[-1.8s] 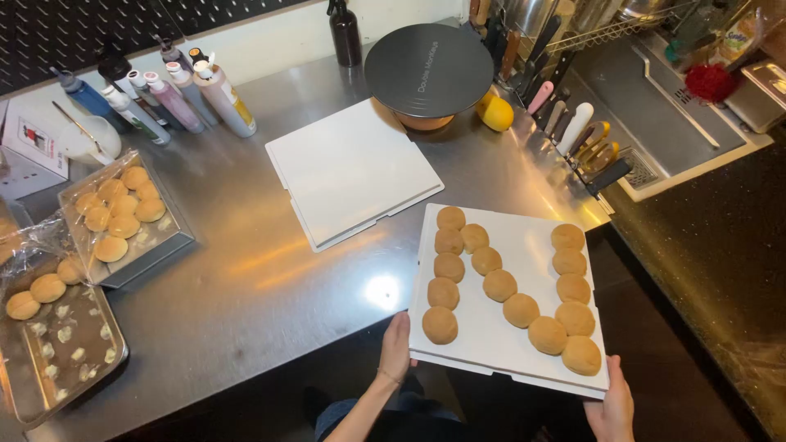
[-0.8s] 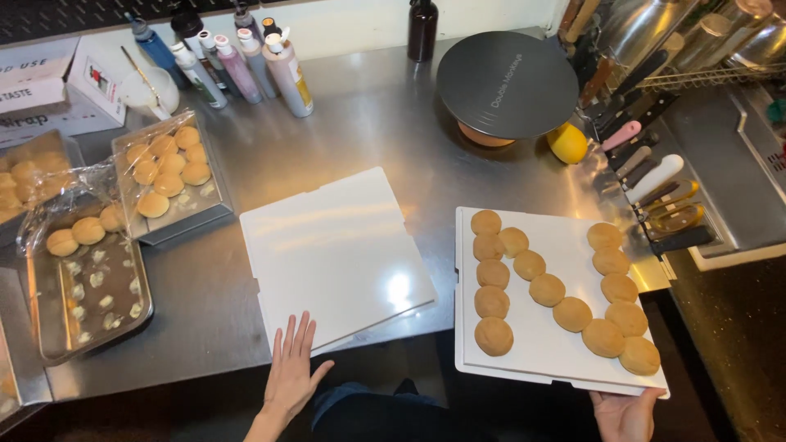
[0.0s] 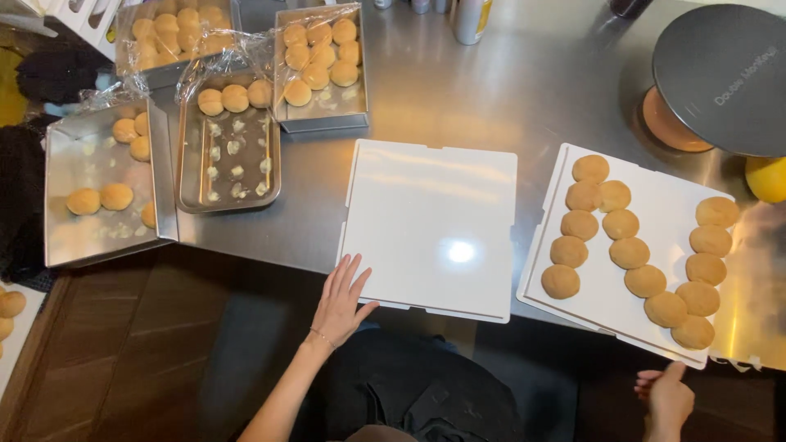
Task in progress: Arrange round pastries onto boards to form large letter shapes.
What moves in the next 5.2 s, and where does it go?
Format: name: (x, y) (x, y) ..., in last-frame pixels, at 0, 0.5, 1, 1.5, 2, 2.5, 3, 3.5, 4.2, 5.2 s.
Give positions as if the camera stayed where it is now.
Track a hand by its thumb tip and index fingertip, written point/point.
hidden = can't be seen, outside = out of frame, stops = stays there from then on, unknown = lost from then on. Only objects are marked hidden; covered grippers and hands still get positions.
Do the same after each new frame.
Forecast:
square white board: (429, 228) (443, 234) (425, 200) stops
round golden pastry: (124, 130) (124, 130) (124, 130) (124, 130) (124, 130) (154, 131) (147, 142) (135, 154) (219, 204) (246, 215)
round golden pastry: (344, 74) (344, 74) (344, 74) (344, 74) (344, 74) (344, 74) (344, 74) (344, 74) (358, 78) (340, 104)
left hand: (378, 304)/(368, 267) (311, 258)/(308, 255) (346, 228)/(349, 228) (211, 238)/(214, 228) (105, 207)/(90, 194) (179, 153)/(158, 130) (173, 160)/(152, 134) (150, 164)/(159, 160) (219, 209)/(229, 205) (261, 231)/(258, 217)
right hand: (694, 363)/(642, 377) (392, 263)/(410, 236) (400, 211)/(431, 197) (296, 183)/(294, 184) (183, 227)/(174, 212) (149, 182)/(154, 175) (188, 177)/(191, 167) (352, 100)/(365, 86) (361, 88)/(365, 67) (340, 97)/(352, 81)

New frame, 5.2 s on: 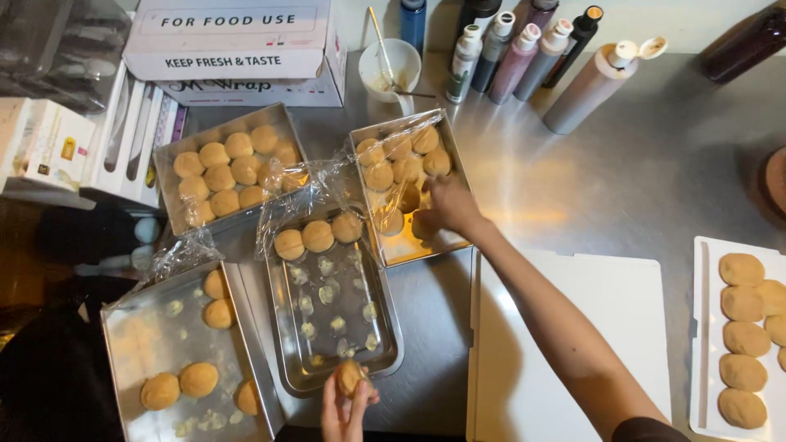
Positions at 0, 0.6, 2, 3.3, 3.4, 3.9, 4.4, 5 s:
round golden pastry: (349, 376) (352, 364) (507, 278) (502, 276) (504, 277) stops
round golden pastry: (436, 162) (444, 175) (533, 279) stops
round golden pastry: (389, 221) (389, 221) (389, 221) (389, 221) (389, 221) (389, 221) (388, 201) (460, 239)
left hand: (363, 386)/(349, 363) (366, 371)/(349, 348) (506, 300)/(502, 252) (506, 293)/(497, 251) (507, 295)/(499, 251) (435, 296)/(423, 279) (306, 361)/(302, 348) (392, 223)/(387, 212)
right hand: (420, 209)/(428, 188) (444, 189)/(447, 149) (521, 287)/(543, 264) (531, 296)/(544, 260) (530, 298)/(541, 261) (493, 257)/(496, 240) (396, 221)/(387, 200) (452, 243)/(479, 220)

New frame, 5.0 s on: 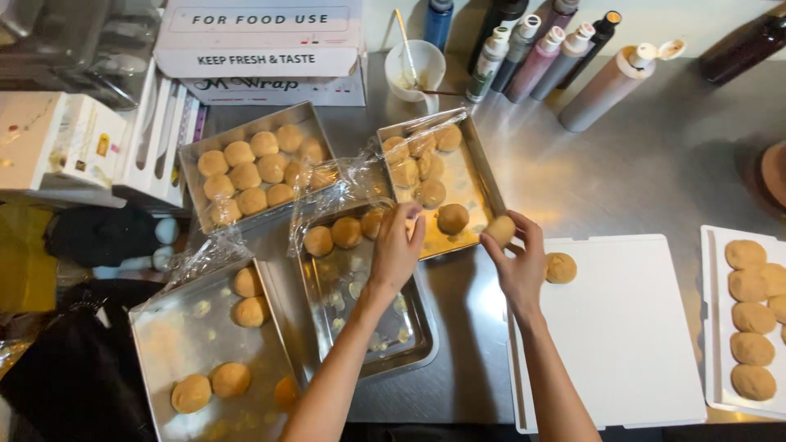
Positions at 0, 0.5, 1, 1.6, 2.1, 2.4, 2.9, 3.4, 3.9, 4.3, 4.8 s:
round golden pastry: (499, 231) (546, 306) (568, 301) (584, 308) (584, 308) (584, 308) (566, 306) (550, 310) (537, 288) stops
round golden pastry: (430, 166) hidden hidden (406, 157) (531, 223) (578, 311) (578, 303) (570, 300) (567, 285) stops
round golden pastry: (231, 379) (231, 379) (231, 379) (231, 379) (231, 379) (231, 379) (231, 379) (231, 379) (231, 379) (231, 379) (241, 360)
round golden pastry: (252, 312) (252, 312) (252, 312) (252, 312) (252, 312) (252, 312) (252, 312) (252, 312) (252, 312) (252, 312) (256, 293)
left hand: (423, 218)/(417, 207) (440, 164)/(437, 158) (440, 169)/(421, 154) (430, 184)/(400, 161) (538, 249)/(525, 204) (568, 320)/(581, 296) (549, 318)/(536, 287) (562, 339)/(534, 298) (222, 270)/(210, 263) (191, 349)/(176, 338) (249, 381)/(234, 344)
right hand: (483, 237)/(509, 213) (526, 311)/(567, 285) (545, 312)/(577, 287) (620, 344)/(626, 330) (622, 332)/(632, 309) (582, 337)/(596, 298) (565, 318)/(585, 291) (585, 314)/(593, 297) (427, 276)/(424, 264) (320, 296)/(316, 282) (266, 304)/(241, 294)

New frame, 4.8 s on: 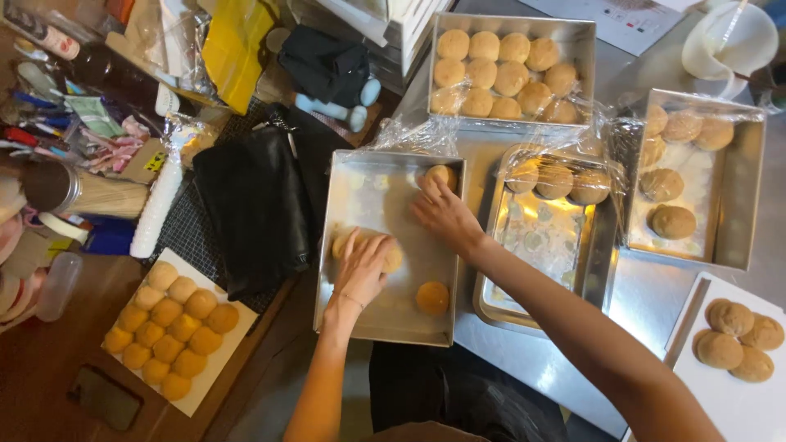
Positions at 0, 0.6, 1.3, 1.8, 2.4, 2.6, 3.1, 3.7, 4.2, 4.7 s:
round golden pastry: (386, 254) (521, 315) (692, 408) (700, 409) stops
round golden pastry: (429, 206) (603, 307) (738, 433) stops
round golden pastry: (432, 297) (432, 297) (432, 297) (432, 297) (432, 297) (432, 297) (415, 289) (479, 297) (630, 389) outside
left hand: (383, 275)/(391, 238) (537, 334)/(521, 304) (683, 435)/(679, 392) (699, 428)/(694, 389) outside/(664, 408) (442, 290)/(436, 274) (399, 239)/(392, 217) (446, 194)/(431, 182) (510, 206)/(520, 190) (517, 179)/(517, 167)
right hand: (430, 220)/(414, 199) (574, 318)/(626, 289) outside/(773, 434) outside/(771, 431) outside/(780, 440) (709, 365)/(705, 356) (414, 299)/(411, 287) (464, 312)/(489, 277) (622, 389)/(632, 372) (661, 439)/outside

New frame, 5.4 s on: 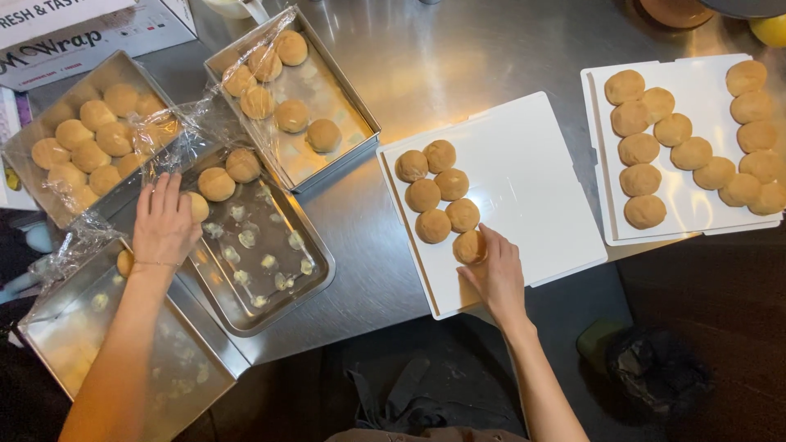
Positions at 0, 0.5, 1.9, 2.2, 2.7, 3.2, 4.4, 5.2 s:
round golden pastry: (194, 207) (444, 260) stops
left hand: (193, 226)/(187, 199) (455, 251)/(427, 252) (421, 166)/(392, 157) (421, 159)/(396, 157) (426, 163)/(397, 160) (440, 199)/(415, 188) (457, 274)/(429, 249) (443, 204)/(409, 186)
right hand: (459, 270)/(482, 223) (472, 271)/(486, 228) (447, 159)/(458, 138) (435, 158)/(440, 134) (434, 161)/(441, 131) (460, 190)/(467, 173) (474, 271)/(486, 232) (512, 251)/(511, 236)

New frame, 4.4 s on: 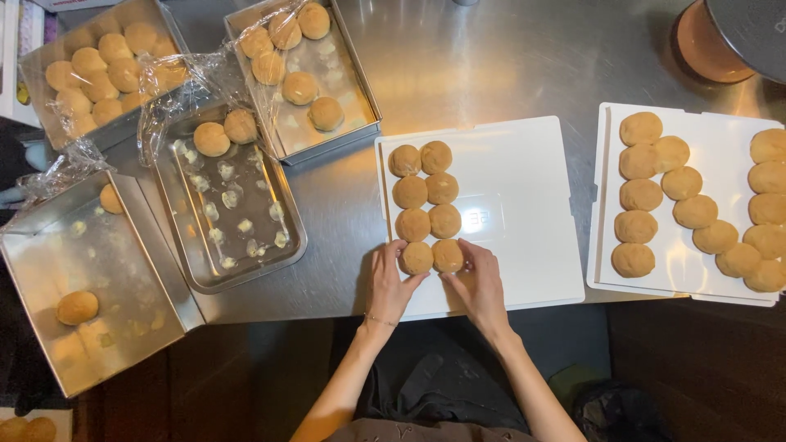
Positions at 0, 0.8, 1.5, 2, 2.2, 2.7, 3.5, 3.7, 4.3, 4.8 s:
round golden pastry: (410, 192) (412, 192) (422, 296) (426, 287) (424, 287) (423, 291) (421, 286) (421, 286) (421, 286) hidden
left hand: (426, 275)/(403, 244) (429, 204)/(399, 177) (436, 303)/(412, 279) (433, 307)/(408, 275) (425, 309)/(405, 278) (436, 306)/(409, 274) (386, 250)/(377, 236) (343, 235)/(340, 222) (229, 255)/(225, 244) (198, 198)/(193, 188)
right hand: (443, 276)/(462, 240) (484, 265)/(488, 250) (447, 294)/(440, 282) (455, 286)/(445, 274) (476, 274)/(476, 264) (447, 275)/(463, 243) (468, 253)/(475, 233) (431, 201)/(433, 188) (308, 77)/(308, 64) (294, 108)/(308, 120)

